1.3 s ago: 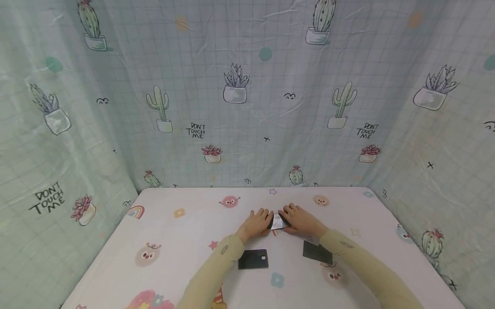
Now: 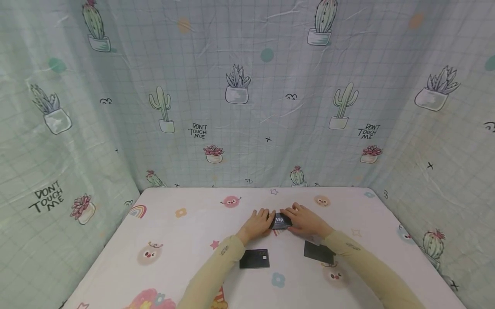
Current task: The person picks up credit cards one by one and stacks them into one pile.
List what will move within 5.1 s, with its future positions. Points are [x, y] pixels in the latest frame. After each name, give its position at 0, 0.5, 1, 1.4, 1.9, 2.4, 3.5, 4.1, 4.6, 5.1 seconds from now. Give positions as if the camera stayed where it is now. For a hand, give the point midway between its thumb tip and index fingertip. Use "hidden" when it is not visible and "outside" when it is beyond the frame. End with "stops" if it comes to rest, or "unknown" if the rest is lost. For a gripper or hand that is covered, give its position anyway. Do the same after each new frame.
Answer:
black VIP card: [279, 221] [279, 222] [280, 221] [279, 222] [277, 226] [275, 227] [272, 229] [270, 231] [268, 235] [265, 239]
left hand: [272, 221] [272, 221] [272, 221] [272, 222] [269, 226] [268, 228] [263, 231] [262, 233] [260, 237] [257, 240]
right hand: [283, 220] [285, 221] [285, 222] [285, 223] [283, 226] [279, 228] [276, 230] [275, 233] [273, 236] [269, 239]

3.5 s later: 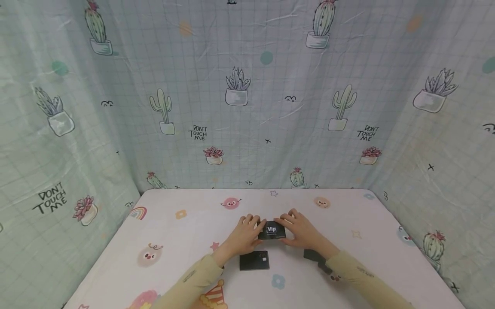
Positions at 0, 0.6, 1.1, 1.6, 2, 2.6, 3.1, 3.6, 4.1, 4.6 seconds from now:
black VIP card: [271, 230] [269, 233] [267, 236] [264, 240] [262, 243] [258, 247] [256, 250] [254, 253] [255, 255] [255, 258]
left hand: [263, 232] [261, 235] [259, 238] [256, 241] [254, 244] [250, 249] [245, 251] [245, 256] stops
right hand: [275, 231] [274, 234] [272, 237] [269, 240] [266, 243] [264, 247] [265, 250] [263, 254] [261, 258] [260, 259]

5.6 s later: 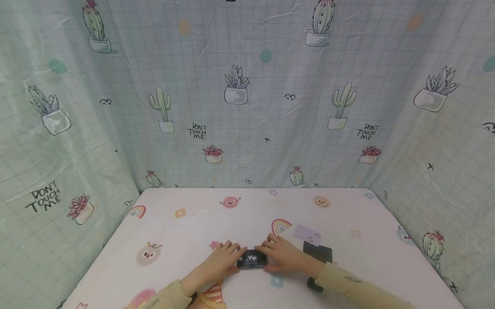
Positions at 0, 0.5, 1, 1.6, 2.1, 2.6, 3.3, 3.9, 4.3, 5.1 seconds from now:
left hand: [242, 261] [240, 260] [241, 259] [242, 260] [243, 260] [242, 261] [243, 259] [254, 258] [260, 258] [273, 250]
right hand: [257, 260] [258, 261] [258, 260] [260, 261] [259, 262] [260, 262] [268, 257] [282, 249] [289, 248] [300, 247]

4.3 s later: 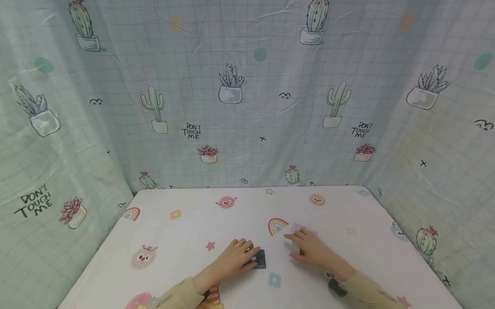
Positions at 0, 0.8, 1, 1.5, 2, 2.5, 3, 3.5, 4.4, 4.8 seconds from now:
left hand: [257, 258] [270, 249] [273, 246] [285, 241] [290, 237] [293, 233] [295, 233] [300, 232] stops
right hand: [286, 247] [297, 246] [300, 245] [307, 242] [312, 239] stops

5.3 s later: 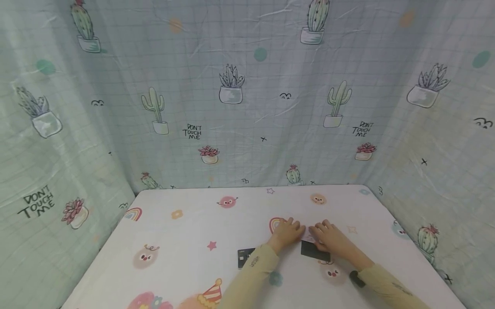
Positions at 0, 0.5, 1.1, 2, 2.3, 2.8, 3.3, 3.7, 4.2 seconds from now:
light purple card: [306, 233] [306, 232] [306, 232] [306, 232] [304, 233] [302, 236] [299, 238] [296, 240] [292, 242]
left hand: [300, 234] [301, 233] [299, 231] [297, 230] [296, 233] [293, 235] [290, 237] [288, 240] [284, 244]
right hand: [311, 236] [311, 236] [310, 235] [310, 235] [309, 235] [306, 237] [303, 239] [301, 241] [297, 243]

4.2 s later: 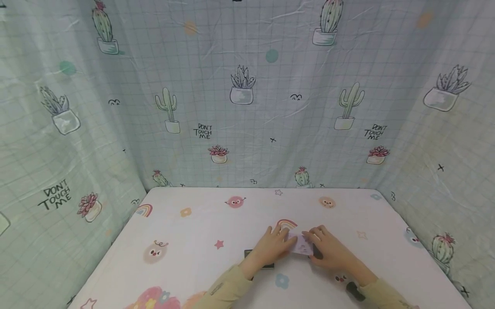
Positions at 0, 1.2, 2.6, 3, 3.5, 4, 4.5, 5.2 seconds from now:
light purple card: [299, 245] [284, 250] [264, 257] stops
left hand: [291, 246] [274, 255] [254, 261] [250, 261] stops
right hand: [304, 246] [290, 251] [270, 258] [267, 260] stops

